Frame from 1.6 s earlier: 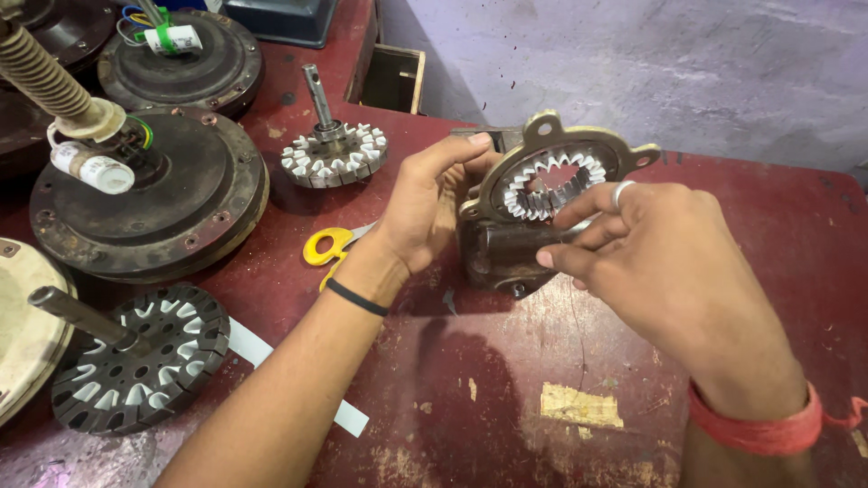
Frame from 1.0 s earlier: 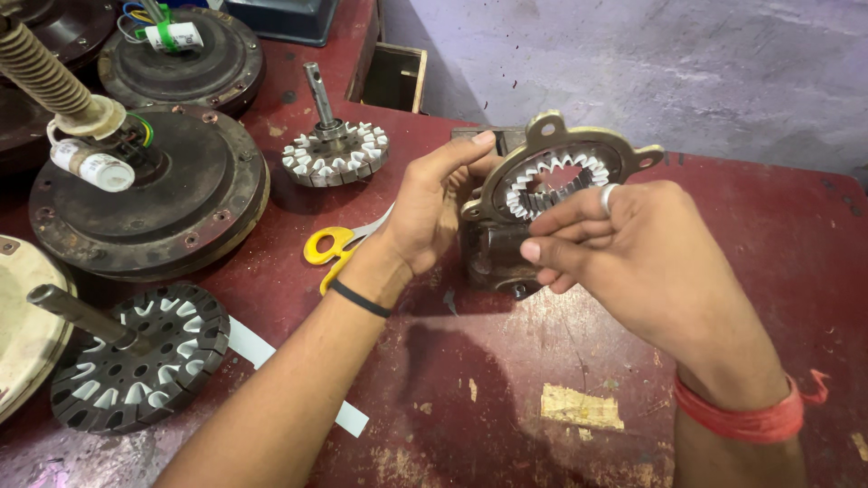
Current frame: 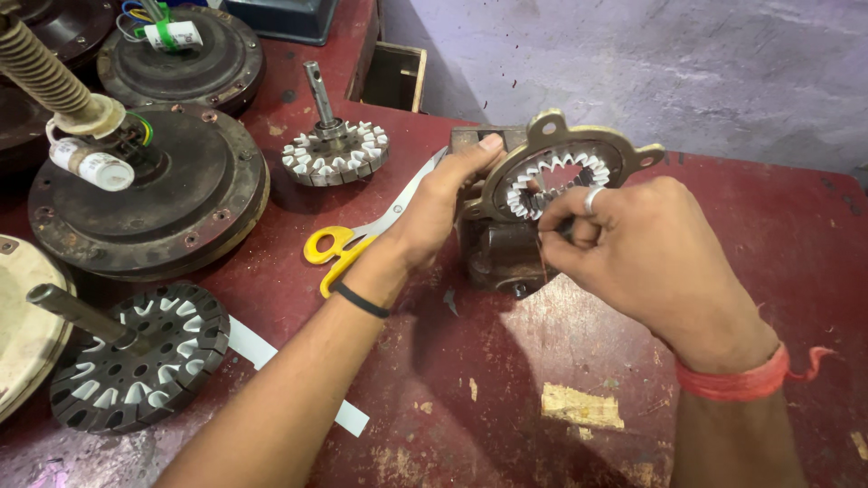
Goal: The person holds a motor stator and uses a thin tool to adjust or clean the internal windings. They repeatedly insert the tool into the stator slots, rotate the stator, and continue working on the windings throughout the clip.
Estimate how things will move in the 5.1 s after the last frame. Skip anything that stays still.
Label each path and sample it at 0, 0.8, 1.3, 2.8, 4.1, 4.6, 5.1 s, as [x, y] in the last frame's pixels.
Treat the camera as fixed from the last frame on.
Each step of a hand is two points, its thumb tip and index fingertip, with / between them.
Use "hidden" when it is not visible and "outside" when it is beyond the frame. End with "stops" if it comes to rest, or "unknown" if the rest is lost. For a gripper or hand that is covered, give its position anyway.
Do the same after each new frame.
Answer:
left hand: [490, 140]/[527, 176] [480, 149]/[527, 183] [481, 151]/[523, 177] [485, 164]/[531, 183] [480, 186]/[529, 193] [484, 184]/[528, 182] [485, 182]/[528, 188]
right hand: [549, 236]/[547, 219] [537, 233]/[549, 240] [550, 237]/[551, 246] [546, 238]/[550, 229] [541, 234]/[546, 231] [555, 230]/[552, 206] [542, 241]/[547, 229]

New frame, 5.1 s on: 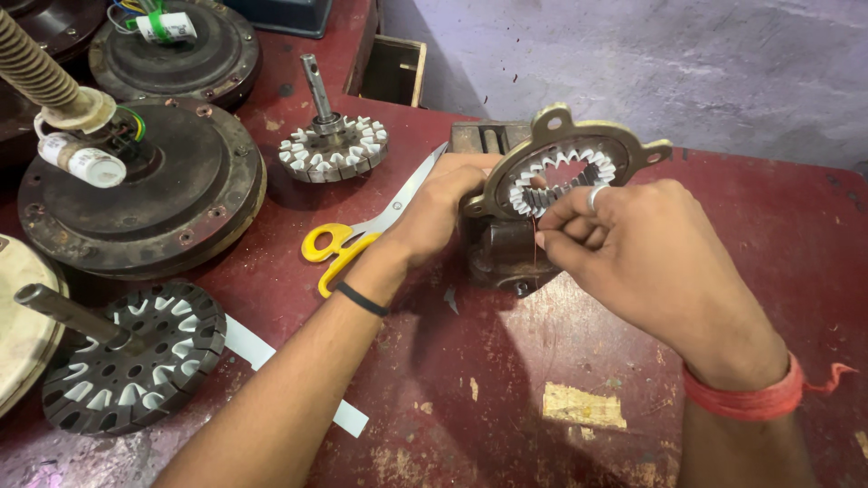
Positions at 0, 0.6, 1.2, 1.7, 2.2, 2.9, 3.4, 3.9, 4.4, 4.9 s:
left hand: [487, 177]/[531, 184] [473, 193]/[534, 184] [508, 261]/[544, 185] [538, 236]/[546, 190] [537, 237]/[538, 174] [572, 281]/[502, 275] [561, 294]/[517, 321] [539, 281]/[484, 329] [579, 273]/[508, 303] [533, 261]/[505, 307]
right hand: [545, 239]/[549, 226] [544, 236]/[544, 232] [598, 225]/[618, 235] [561, 237]/[562, 175] [553, 232]/[558, 175] [551, 230]/[553, 173] [552, 228]/[556, 178] [556, 237]/[556, 168] [546, 226]/[547, 180] [551, 231]/[552, 171]

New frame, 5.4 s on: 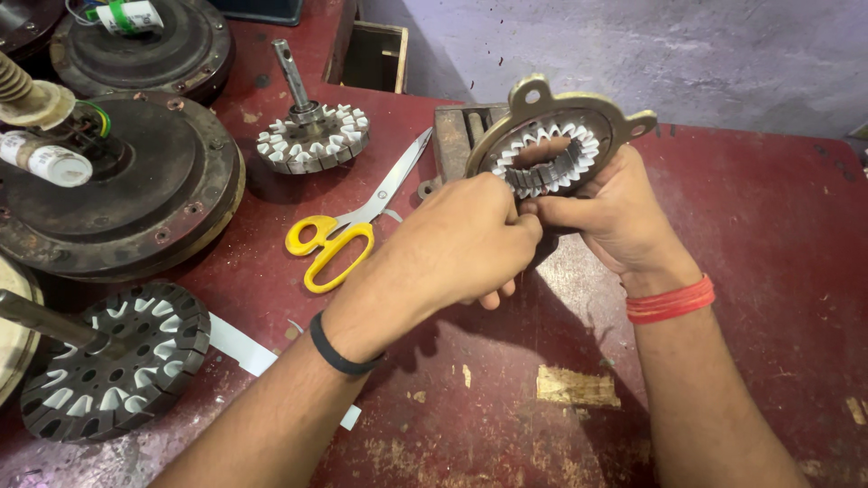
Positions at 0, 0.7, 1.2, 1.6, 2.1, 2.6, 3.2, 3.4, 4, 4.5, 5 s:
left hand: [541, 220]/[507, 272] [514, 218]/[493, 236] [477, 215]/[437, 244] [479, 116]/[513, 137] [471, 130]/[510, 159] [462, 160]/[490, 154] [540, 230]/[539, 155] [541, 217]/[537, 162] [550, 209]/[543, 170] [537, 205]/[532, 166] [538, 208]/[532, 177]
right hand: [537, 205]/[531, 156] [541, 202]/[538, 150] [535, 208]/[534, 156] [533, 207]/[534, 155] [549, 213]/[546, 140] [556, 200]/[549, 157] [557, 215]/[558, 164] [554, 214]/[549, 170] [554, 213]/[552, 176] [622, 193]/[648, 159] [551, 328]/[540, 320]

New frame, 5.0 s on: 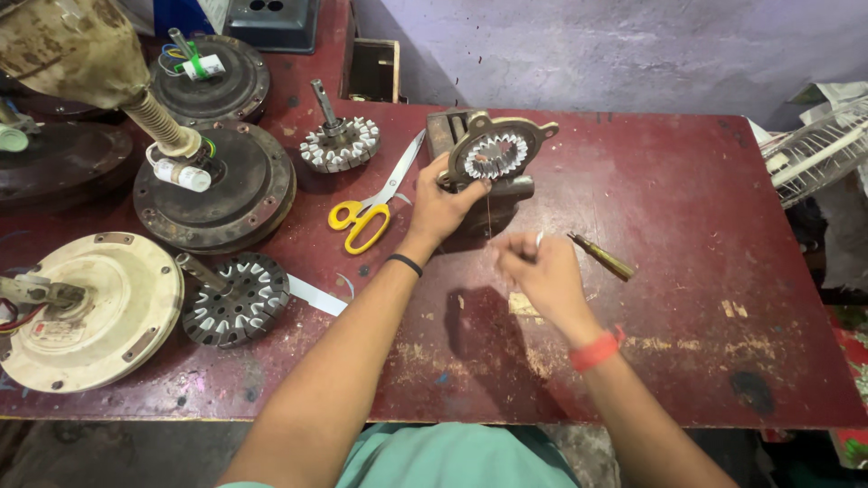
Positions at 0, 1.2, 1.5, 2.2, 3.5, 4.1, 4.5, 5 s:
thin copper wire: [488, 217] [479, 215] [481, 231] [490, 195] [486, 191] [524, 222] [556, 215] [491, 193]
right hand: [501, 257]/[494, 253] [475, 217]/[489, 213] [483, 271]/[475, 258] [494, 203]/[496, 195] [496, 203]/[491, 196] [552, 262]/[541, 252] [755, 278]/[717, 242] [496, 217]/[495, 188]

